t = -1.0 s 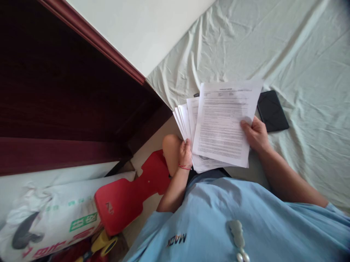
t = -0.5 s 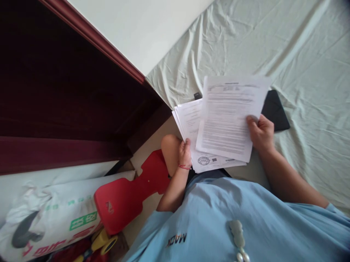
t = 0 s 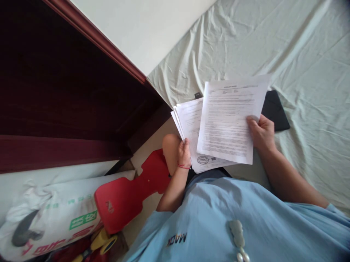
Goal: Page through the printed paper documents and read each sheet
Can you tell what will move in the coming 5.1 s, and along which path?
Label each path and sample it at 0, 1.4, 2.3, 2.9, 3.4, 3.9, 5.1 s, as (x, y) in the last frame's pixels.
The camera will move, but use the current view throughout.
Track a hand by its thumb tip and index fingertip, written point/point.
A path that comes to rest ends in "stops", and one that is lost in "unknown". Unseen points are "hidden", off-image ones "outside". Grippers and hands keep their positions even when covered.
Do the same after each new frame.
stack of printed paper sheets: (221, 125) (218, 136) (218, 137) (215, 123) (221, 144) (218, 137) (227, 152)
right hand: (247, 116)/(244, 117) (238, 122)/(238, 124) (236, 125)/(236, 127) (235, 129)/(230, 127) (238, 139)/(228, 131) (239, 143)/(236, 140) (208, 120)/(206, 121)

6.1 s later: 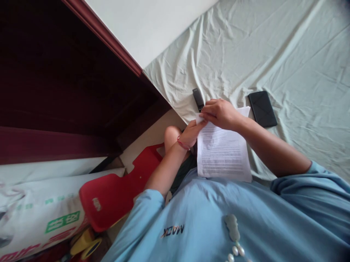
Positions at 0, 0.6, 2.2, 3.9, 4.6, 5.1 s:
stack of printed paper sheets: (223, 147) (222, 146) (225, 140) (224, 134) (225, 138) (220, 137)
right hand: (200, 114)/(204, 120) (206, 114)/(203, 114) (211, 107)/(210, 110) (185, 92)/(186, 89) (193, 80)/(192, 82) (239, 112)/(242, 103)

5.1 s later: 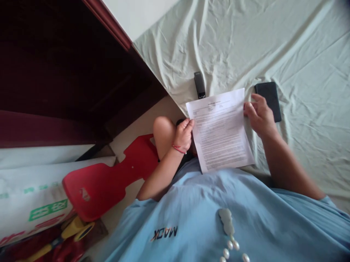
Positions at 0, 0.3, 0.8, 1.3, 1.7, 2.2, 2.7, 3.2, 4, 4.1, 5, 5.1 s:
stack of printed paper sheets: (220, 131) (218, 120) stops
left hand: (196, 120)/(197, 121) (191, 109)/(190, 112) (206, 117)/(204, 120) (205, 117)/(202, 120) stops
right hand: (244, 104)/(247, 95) (237, 118)/(235, 121) (243, 113)/(242, 115) (241, 113)/(239, 118) (242, 112)/(238, 118) (238, 115)/(238, 120) stops

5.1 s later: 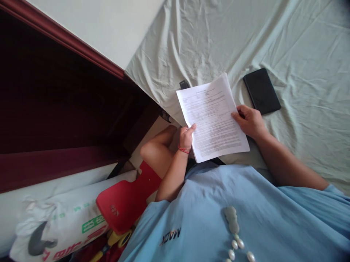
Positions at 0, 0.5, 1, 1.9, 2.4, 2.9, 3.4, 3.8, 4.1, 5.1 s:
stack of printed paper sheets: (213, 119) (215, 118) (215, 117) (218, 115) stops
right hand: (233, 114)/(233, 116) (232, 115)/(236, 117) (233, 115)/(237, 116) (234, 111)/(238, 113) (236, 111)/(239, 115) (235, 111)/(240, 115) stops

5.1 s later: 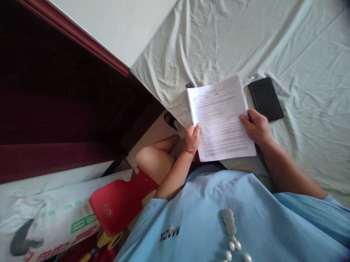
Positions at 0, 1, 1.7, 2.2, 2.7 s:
stack of printed paper sheets: (221, 120) (222, 117) (222, 118) (226, 114) (227, 111)
left hand: (198, 122)/(201, 127) (196, 115)/(199, 119) (195, 116)/(197, 120) (192, 115)/(196, 120) (187, 116)/(189, 117)
right hand: (239, 117)/(245, 121) (241, 114)/(244, 116) (244, 117)/(245, 118) (253, 113)/(254, 114) (256, 112)/(258, 113)

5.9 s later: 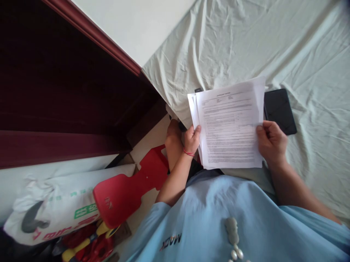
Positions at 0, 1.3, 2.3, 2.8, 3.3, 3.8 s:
stack of printed paper sheets: (229, 126) (235, 123) (228, 129) (225, 131) (228, 132) (226, 137)
right hand: (257, 128)/(256, 127) (269, 126)/(268, 125) (256, 129)/(257, 128) (251, 131)/(253, 122) unknown

